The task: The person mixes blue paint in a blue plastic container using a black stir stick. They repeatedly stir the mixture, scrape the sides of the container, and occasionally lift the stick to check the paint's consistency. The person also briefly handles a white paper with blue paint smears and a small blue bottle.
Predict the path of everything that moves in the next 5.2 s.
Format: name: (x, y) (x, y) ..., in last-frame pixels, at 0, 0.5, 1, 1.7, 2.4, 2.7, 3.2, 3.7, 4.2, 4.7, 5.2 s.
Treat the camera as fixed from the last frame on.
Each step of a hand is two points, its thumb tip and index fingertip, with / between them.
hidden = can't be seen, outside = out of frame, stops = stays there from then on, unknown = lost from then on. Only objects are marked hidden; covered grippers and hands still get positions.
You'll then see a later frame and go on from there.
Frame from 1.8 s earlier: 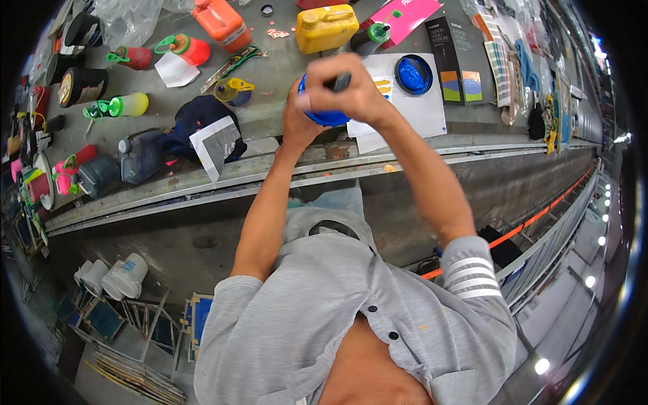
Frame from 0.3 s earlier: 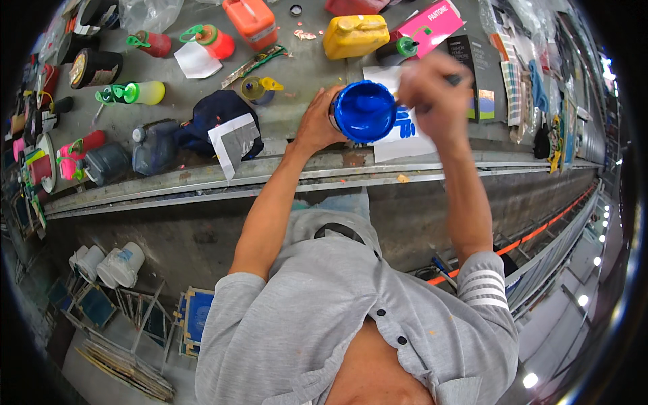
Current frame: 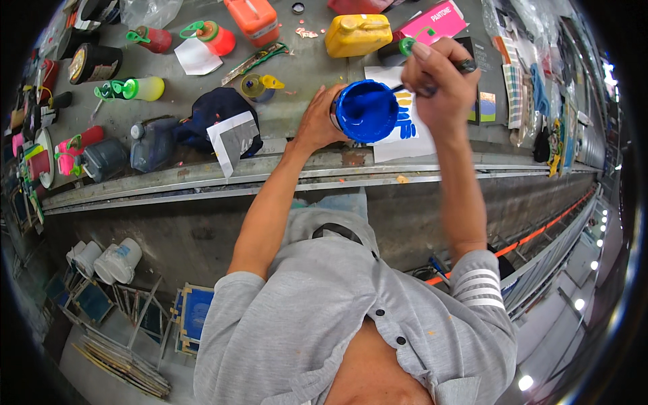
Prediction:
open container of blue paint: (364, 111) (367, 112) (360, 111) (359, 106) (364, 106) (348, 122) (344, 105) (342, 109) (338, 120) (326, 88) (330, 95)
black-handled stir stick: (417, 86) (418, 97) (404, 106) (386, 123) (416, 93) (361, 98) (413, 72) (406, 77) (384, 94) (379, 62) (370, 66)
left hand: (355, 135)/(348, 86) (354, 136)/(346, 87) (353, 134)/(347, 85) (354, 134)/(346, 84) (345, 131)/(341, 75) (359, 117)/(340, 85) (349, 129)/(336, 87) (350, 132)/(337, 88) (349, 132)/(340, 88) (336, 124)/(336, 91) (341, 128)/(338, 91)
right hand: (400, 68)/(409, 85) (399, 80)/(403, 88) (376, 94)/(389, 109) (381, 104)/(390, 115) (460, 74)/(462, 89) (322, 102)/(346, 107) (390, 42)/(400, 63) (371, 76)/(390, 92) (357, 83)/(369, 94) (358, 37)/(359, 49) (346, 43)/(351, 54)

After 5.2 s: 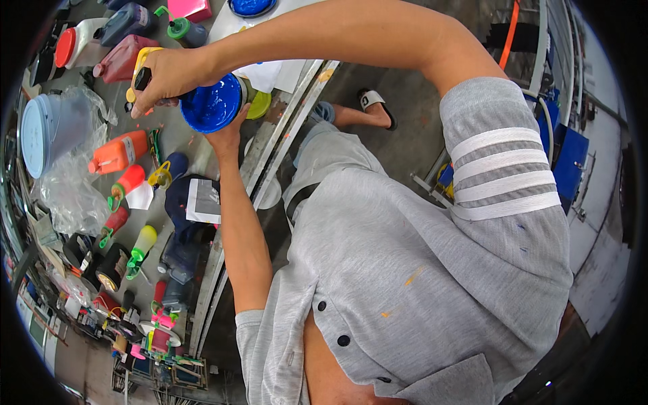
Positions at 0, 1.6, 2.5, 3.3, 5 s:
open container of blue paint: (214, 103) (210, 88) (217, 91) (218, 88) (224, 97)
black-handled stir stick: (165, 93) (207, 123) (162, 108) (168, 105) (199, 120)
left hand: (249, 105)/(214, 93) (243, 85)/(197, 99) (248, 89)/(195, 103) (249, 89)/(197, 102) (255, 90)/(209, 103)
right hand: (135, 119)/(150, 110) (229, 142)/(212, 120) (155, 125)/(168, 104) (137, 113)/(149, 102) (396, 102)/(394, 107)

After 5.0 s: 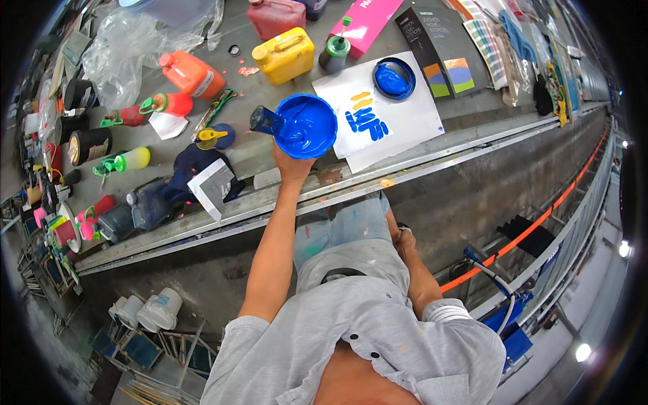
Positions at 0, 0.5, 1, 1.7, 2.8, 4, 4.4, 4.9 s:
open container of blue paint: (305, 127) (311, 118) (302, 131) (312, 114) (310, 119) (317, 117) (288, 122) (308, 115)
black-handled stir stick: (271, 124) (292, 96) (251, 106) (272, 111) (267, 111) (288, 115) (266, 133) (275, 104)
left hand: (330, 144)/(291, 119) (323, 148)/(283, 107) (327, 138)/(279, 119) (327, 137)/(281, 110) (325, 142)/(281, 112) (319, 148)/(282, 106) (327, 129)/(274, 113) (322, 137)/(278, 110)
right hand: (407, 231)/(402, 233) (440, 164)/(435, 159) (220, 122)/(239, 125) (264, 86)/(288, 96) (252, 101)/(269, 103) (306, 93)/(337, 66) (267, 159)/(276, 136) (266, 78)/(290, 78)

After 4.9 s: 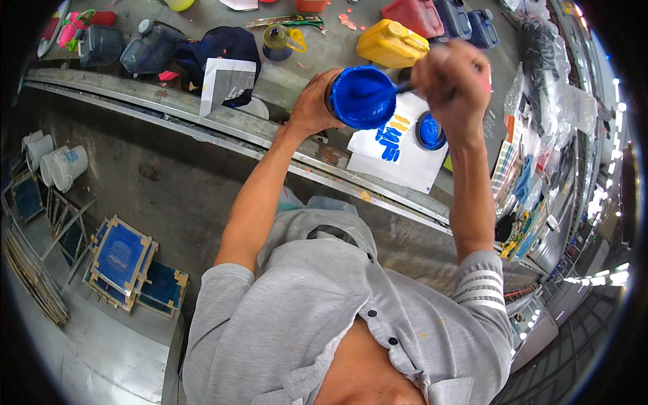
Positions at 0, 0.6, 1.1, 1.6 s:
black-handled stir stick: (407, 86) (405, 76) (417, 89) (429, 90)
right hand: (427, 67)/(439, 87) (404, 68)/(409, 77) (454, 83)/(463, 101) (518, 73)/(497, 93)

